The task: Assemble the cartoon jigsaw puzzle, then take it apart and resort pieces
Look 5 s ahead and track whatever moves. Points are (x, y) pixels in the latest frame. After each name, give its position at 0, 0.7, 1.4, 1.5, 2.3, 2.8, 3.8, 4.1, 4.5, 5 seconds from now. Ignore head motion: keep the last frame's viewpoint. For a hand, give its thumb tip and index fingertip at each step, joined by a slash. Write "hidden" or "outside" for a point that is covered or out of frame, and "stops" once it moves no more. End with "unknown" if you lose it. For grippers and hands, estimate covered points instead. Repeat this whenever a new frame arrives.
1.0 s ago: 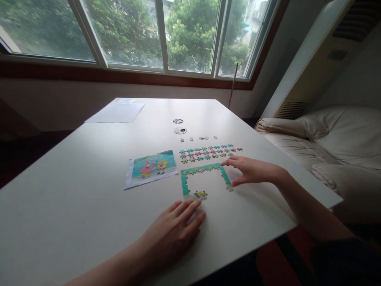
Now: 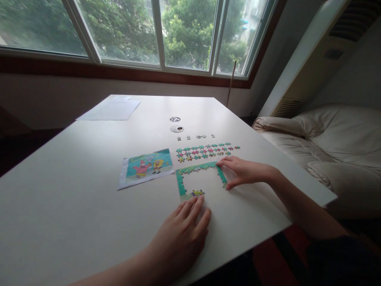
pale green jigsaw edge piece: (213, 136) (213, 136) (213, 136) (213, 136) (214, 137) (208, 161) (202, 192) stops

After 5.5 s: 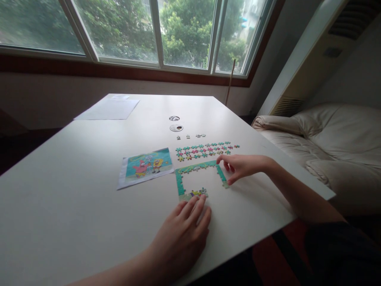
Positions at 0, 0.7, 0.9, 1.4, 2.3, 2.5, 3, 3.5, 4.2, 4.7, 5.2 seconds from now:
green jigsaw edge piece with dark markings: (198, 136) (198, 136) (198, 136) (198, 136) (197, 136) (197, 135) (208, 188) (210, 191) stops
right hand: (230, 186)/(218, 166) (225, 178)/(218, 164) (219, 156)/(221, 156) (201, 138)/(200, 134) (199, 139)/(199, 136) (198, 139)/(199, 135) (212, 189)/(209, 186) (213, 192)/(209, 191) (212, 191)/(209, 188) (203, 167)/(202, 166) (183, 140)/(182, 136)

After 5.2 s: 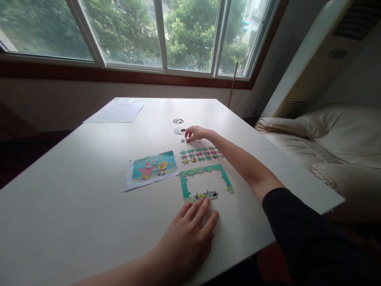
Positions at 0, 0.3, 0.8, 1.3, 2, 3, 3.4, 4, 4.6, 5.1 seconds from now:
dark patterned jigsaw piece: (183, 141) (182, 141) (189, 140) (220, 190) stops
light green jigsaw corner piece: (192, 140) (192, 140) (192, 140) (192, 140) (192, 140) (192, 140) (192, 140) (192, 140) (208, 157) (227, 186)
left hand: (211, 233)/(217, 214) (212, 234)/(217, 214) (212, 234)/(218, 214) (214, 230)/(220, 214) (215, 232)/(221, 214) (224, 229)/(226, 212) (225, 230)/(226, 211) (225, 232)/(226, 212) (225, 230)/(226, 211) (225, 228)/(227, 211)
right hand: (187, 142)/(186, 139) (183, 144)/(183, 140) (188, 141)/(189, 139) (222, 190)/(221, 187) (218, 193)/(217, 190) (228, 186)/(222, 174) (221, 161)/(220, 160) (192, 143)/(192, 138) (206, 155)/(206, 152) (228, 189)/(226, 188)

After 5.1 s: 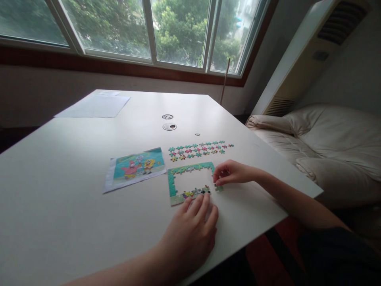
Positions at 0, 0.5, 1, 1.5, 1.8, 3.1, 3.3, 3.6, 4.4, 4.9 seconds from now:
small light green jigsaw piece: (197, 134) (197, 134) (197, 134) (197, 134) (197, 134) (197, 134) (197, 134) (197, 134) (197, 135) (205, 152)
left hand: (214, 227)/(216, 209) (215, 227)/(216, 209) (230, 231)/(224, 209) (230, 232)/(224, 209) (230, 233)/(224, 208) (220, 231)/(216, 209) stops
right hand: (218, 186)/(216, 185) (216, 188)/(215, 186) (222, 187)/(222, 183) (222, 189)/(219, 184) (222, 189)/(218, 187) (222, 188)/(218, 187) (222, 185)/(218, 183) (214, 153)/(212, 152) (198, 138)/(199, 135) (207, 155)/(204, 152)

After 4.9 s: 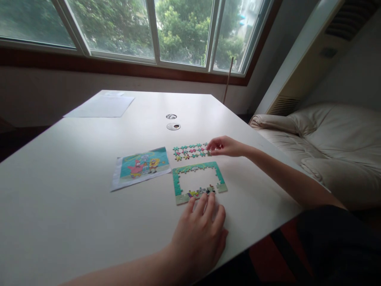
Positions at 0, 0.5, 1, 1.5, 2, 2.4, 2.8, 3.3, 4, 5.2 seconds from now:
small light green jigsaw piece: (209, 152) (217, 186) (216, 187) (217, 186) (216, 187) (216, 187) (220, 186) (221, 187) (221, 188) (220, 191)
left hand: (225, 229)/(222, 210) (225, 229)/(221, 209) (225, 229)/(222, 209) (225, 229)/(222, 209) (225, 229)/(222, 209) (225, 228)/(222, 209) (226, 231)/(225, 209) (226, 231)/(224, 208) (228, 232)/(224, 206) (174, 200)/(174, 174)
right hand: (211, 154)/(208, 151) (220, 189)/(216, 186) (219, 190)/(215, 187) (220, 190)/(218, 186) (218, 190)/(217, 187) (218, 191)/(217, 187) (223, 193)/(220, 185) (225, 194)/(219, 185) (225, 195)/(219, 185) (225, 192)/(212, 164)

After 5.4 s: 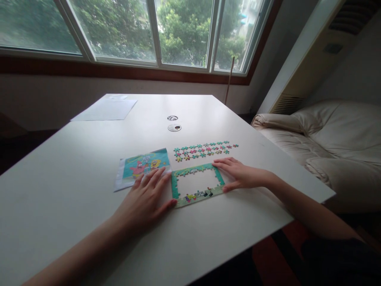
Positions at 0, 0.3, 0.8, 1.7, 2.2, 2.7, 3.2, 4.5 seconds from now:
left hand: (172, 198)/(170, 174) (167, 197)/(156, 179) (163, 195)/(153, 178) (163, 194)/(155, 177) (163, 193)/(155, 177) (164, 193)/(156, 178) (170, 198)/(177, 186) (175, 198)/(180, 185)

